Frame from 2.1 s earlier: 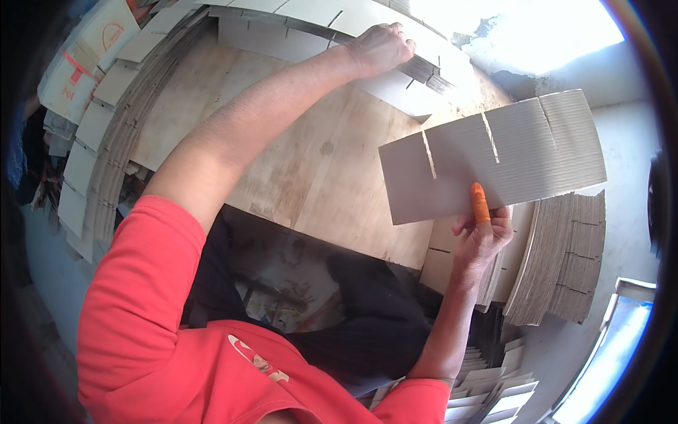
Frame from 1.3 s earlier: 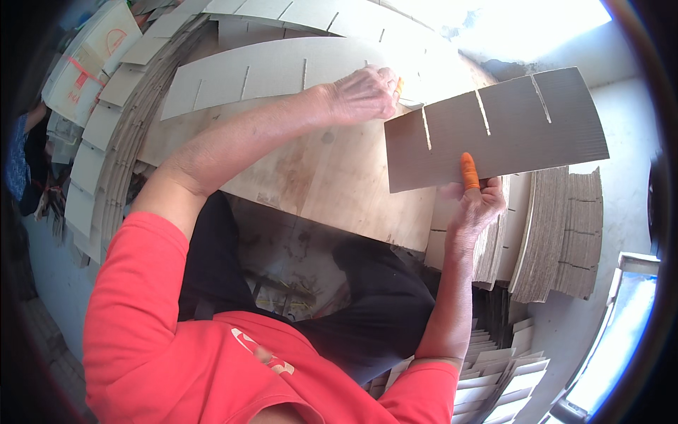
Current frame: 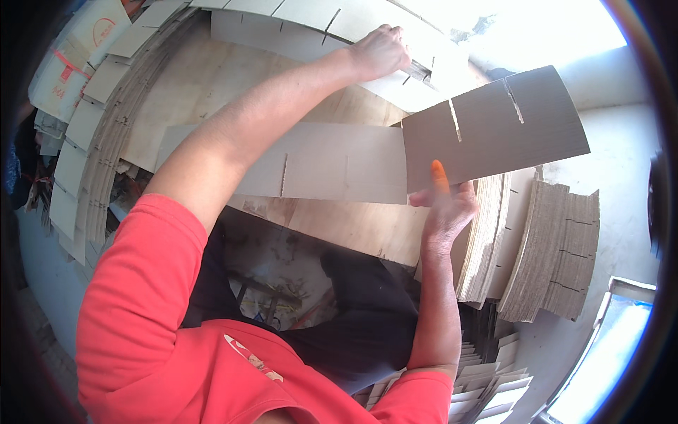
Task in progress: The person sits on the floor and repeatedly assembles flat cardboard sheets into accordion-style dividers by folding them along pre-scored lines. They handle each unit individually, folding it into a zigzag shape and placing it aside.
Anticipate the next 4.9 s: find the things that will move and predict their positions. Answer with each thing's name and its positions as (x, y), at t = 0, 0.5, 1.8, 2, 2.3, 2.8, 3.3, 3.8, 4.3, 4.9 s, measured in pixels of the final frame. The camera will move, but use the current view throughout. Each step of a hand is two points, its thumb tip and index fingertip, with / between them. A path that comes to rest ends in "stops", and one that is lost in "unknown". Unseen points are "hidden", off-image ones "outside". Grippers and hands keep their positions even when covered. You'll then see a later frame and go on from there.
short slotted cardboard strip: (483, 129) (502, 150) (485, 130) (495, 131) (515, 141) (574, 194) hidden (330, 347) (354, 173) (375, 268)
long slotted cardboard strip: (291, 161) (281, 185) (312, 200) (309, 204) (283, 237) (167, 363) hidden (158, 330) (191, 203) (228, 250)
long slotted cardboard strip: (334, 16) (307, 50) (320, 153) (318, 158) (266, 211) hidden hidden (146, 274) (216, 184) (237, 200)
long slotted cardboard strip: hidden hidden (338, 14) (334, 9) (303, 2) (243, 8) (114, 120) (193, 129) (210, 152) (219, 158)
left hand: (387, 55)/(392, 48) (397, 91)/(411, 81) (395, 45)/(384, 46) (397, 46)/(394, 43) (421, 53)/(428, 44) (401, 52)/(423, 39) (377, 84)/(399, 71) (359, 93)/(368, 81) (424, 334)/(447, 323) outside
right hand: (439, 164)/(439, 165) (439, 165)/(439, 166) (465, 175)/(469, 177) (465, 177)/(468, 177) (462, 173)/(463, 174) (455, 172)/(456, 168) (461, 160)/(465, 162) (417, 122)/(421, 117) (394, 142)/(401, 145) (460, 239)/(488, 236)

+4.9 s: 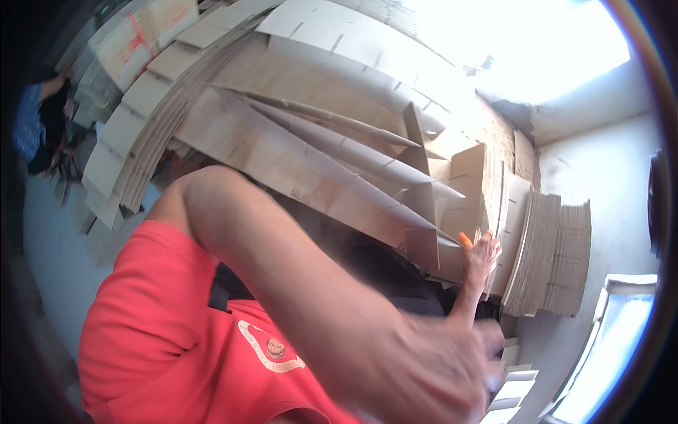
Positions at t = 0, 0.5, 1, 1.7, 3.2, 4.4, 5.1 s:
short slotted cardboard strip: (421, 191) (423, 178) (420, 175) (421, 186) (421, 182) (440, 227) (440, 227)
long slotted cardboard strip: (323, 180) (327, 174) (320, 174) (320, 174) (321, 174) (338, 198) (331, 209)
long slotted cardboard strip: (334, 119) (332, 114) (334, 124) (338, 120) (345, 127) (350, 122) (350, 122)
left hand: (436, 389)/(442, 377) (370, 126)/(360, 112) (331, 121)/(330, 112) (364, 135)/(357, 117) (387, 117)/(369, 101) (325, 167)/(323, 167) (388, 232)/(423, 188)
right hand: (466, 237)/(489, 235) (427, 197)/(436, 197) (433, 197)/(440, 196) (446, 125)/(456, 128) (420, 143)/(425, 127) (466, 239)/(481, 232) (469, 243)/(478, 247)

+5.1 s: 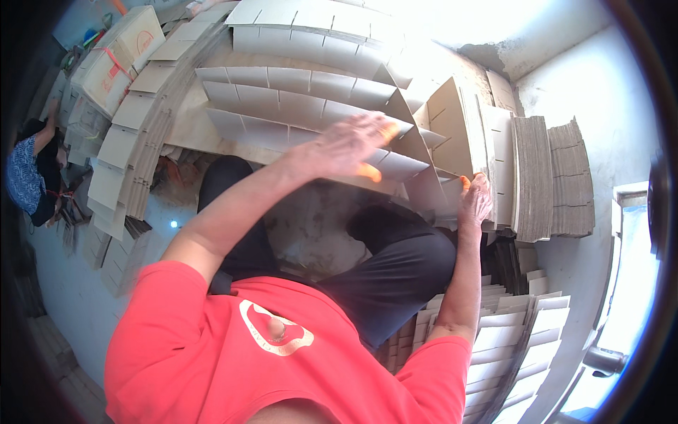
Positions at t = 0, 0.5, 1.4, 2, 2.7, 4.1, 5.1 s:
long slotted cardboard strip: (297, 138) (297, 138) (267, 137) (272, 142) (274, 139) (303, 144) (303, 144)
short slotted cardboard strip: (450, 136) (500, 111) (396, 106) (394, 110) (391, 109) (369, 128) (369, 128)
short slotted cardboard strip: hidden hidden hidden hidden hidden (441, 125) (469, 120)
left hand: (376, 174)/(397, 124) (412, 196)/(433, 155) (338, 149)/(336, 145) (346, 151)/(342, 149) (352, 149)/(349, 140) (321, 73)/(325, 53) (255, 190)/(252, 175)
right hand: (464, 178)/(474, 180) (505, 171)/(514, 171) (430, 149)/(443, 126) (424, 158)/(441, 131) (417, 166)/(432, 134) (452, 153)/(464, 144) (485, 146)/(488, 152)

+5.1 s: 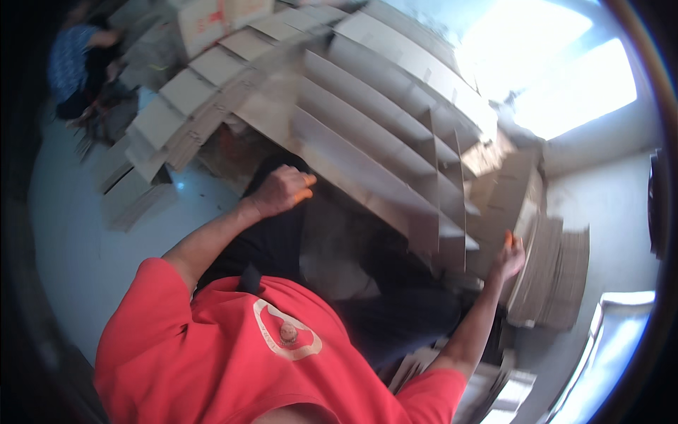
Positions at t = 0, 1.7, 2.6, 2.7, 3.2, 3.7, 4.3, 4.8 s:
long slotted cardboard strip: (366, 170) (351, 155) (368, 170) (368, 170) (364, 169) (352, 166) (351, 165) (370, 174)
long slotted cardboard strip: (371, 132) (371, 132) (371, 132) (371, 132) (371, 132) (371, 132) (371, 132) (379, 145)
long slotted cardboard strip: (376, 104) (376, 104) (376, 104) (376, 104) (376, 104) (376, 104) (376, 104) (388, 116)
short slotted cardboard strip: (506, 207) (396, 157) stops
short slotted cardboard strip: hidden hidden (488, 202) (492, 200) (444, 145) (395, 128) (376, 144) (362, 137)
left hand: (308, 196)/(313, 181) (377, 171)/(373, 171) (361, 169)/(371, 146) (360, 167)/(369, 145) (350, 156)/(354, 144) (345, 154)/(347, 154) (349, 150)/(351, 150) (348, 154)/(351, 145)
right hand: (510, 232)/(510, 237) (410, 168)/(415, 167) (488, 231)/(495, 235) (495, 230)/(499, 235) (468, 165)/(487, 142) (413, 134)/(421, 118) (368, 138)/(382, 119) (375, 185)/(380, 162)

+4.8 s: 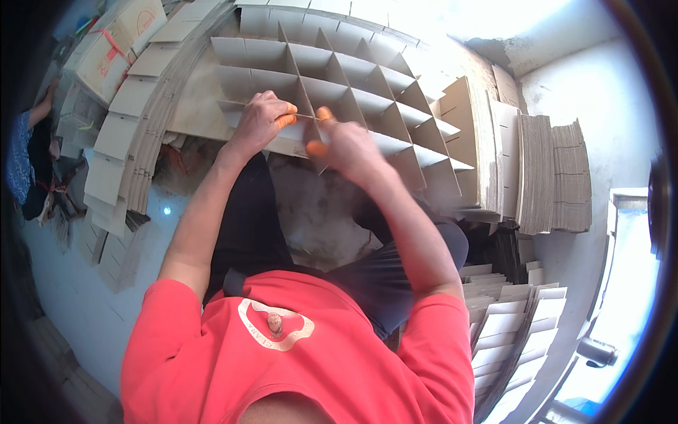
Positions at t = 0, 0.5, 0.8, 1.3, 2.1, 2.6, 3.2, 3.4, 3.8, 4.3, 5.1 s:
short slotted cardboard strip: (426, 134) (308, 108) (308, 108) (308, 108) (308, 108) (308, 108) (308, 108) (308, 108) (364, 99) (373, 95) hidden
long slotted cardboard strip: (323, 132) (335, 135) (336, 134) (318, 134) (336, 140) (332, 131) (335, 119) (333, 118) (308, 122) (305, 123) hidden
long slotted cardboard strip: (328, 95) (328, 95) (328, 95) (328, 95) (328, 95) (328, 95) (328, 95) (328, 95) (320, 87) (316, 102) hidden
long slotted cardboard strip: (328, 64) (327, 64) (327, 64) (327, 64) (327, 64) (327, 64) (327, 64) (327, 64) (323, 58) (323, 80) hidden
short slotted cardboard strip: (390, 119) (391, 121) (391, 121) (391, 121) (391, 121) (391, 121) (391, 121) (391, 121) (388, 109) (376, 134) hidden
short slotted cardboard strip: (301, 98) (302, 101) (302, 101) (302, 101) (302, 101) (302, 101) (302, 101) (302, 101) (315, 99) (308, 105) hidden
short slotted cardboard strip: hidden (461, 120) (462, 118) (495, 53) (269, 70) (268, 79) (262, 91) (261, 87) (265, 93) (272, 95) hidden
left hand: (292, 121)/(292, 111) (279, 117)/(278, 96) (284, 117)/(278, 98) (251, 112)/(241, 91) (248, 110)/(253, 104) (254, 103)/(255, 100) (258, 101)/(257, 97) (257, 102)/(256, 90) (271, 72)/(259, 32) (268, 103)/(290, 51) outside
right hand: (332, 142)/(330, 116) (468, 153)/(476, 153) (479, 144)/(478, 151) (497, 82)/(508, 76) (287, 61)/(290, 37) (277, 71)/(278, 65) (282, 116)/(277, 102) (281, 121)/(280, 101) (381, 73)/(410, 71) (378, 92)/(391, 86) (465, 133)/(483, 129)

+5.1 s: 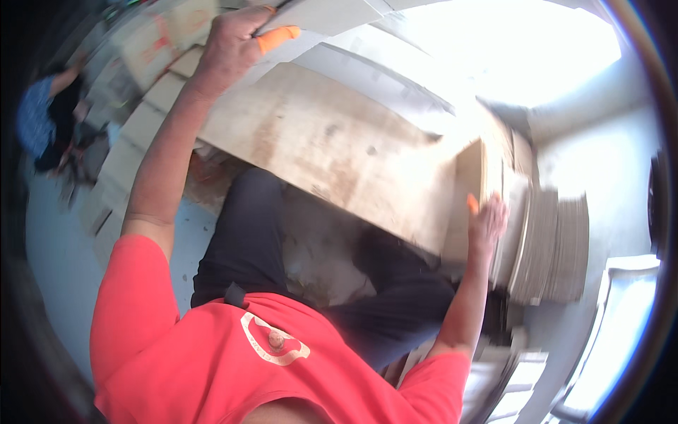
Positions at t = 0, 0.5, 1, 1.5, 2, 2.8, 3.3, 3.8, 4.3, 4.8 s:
short slotted cardboard strip: (466, 196) (478, 187) (527, 172) (503, 156) (494, 150) (496, 148) (491, 142) (489, 144) (484, 140) (486, 136)
long slotted cardboard strip: hidden (373, 50) (373, 50) (386, 55) (385, 55) (363, 106) (358, 139) (365, 151) (364, 150) (360, 149)
long slotted cardboard strip: hidden hidden hidden hidden hidden hidden (396, 59) (396, 59) (394, 59) (379, 69)
left hand: (287, 36)/(282, 22) (161, 89)/(159, 83) (234, 85)/(226, 81) (422, 94)/(417, 75) (429, 80)/(431, 81) (413, 142)/(415, 136) (403, 178)/(410, 172) (438, 100)/(438, 77) (424, 88)/(425, 87) (427, 95)/(436, 91)
right hand: (473, 199)/(490, 197) (480, 215)/(493, 211) (514, 207)/(522, 212) (493, 176)/(495, 166) (480, 182)/(481, 180) (474, 172)/(470, 176) (458, 174)/(453, 165) (455, 163)/(451, 168) (449, 162)/(445, 165) (451, 158)/(447, 163)

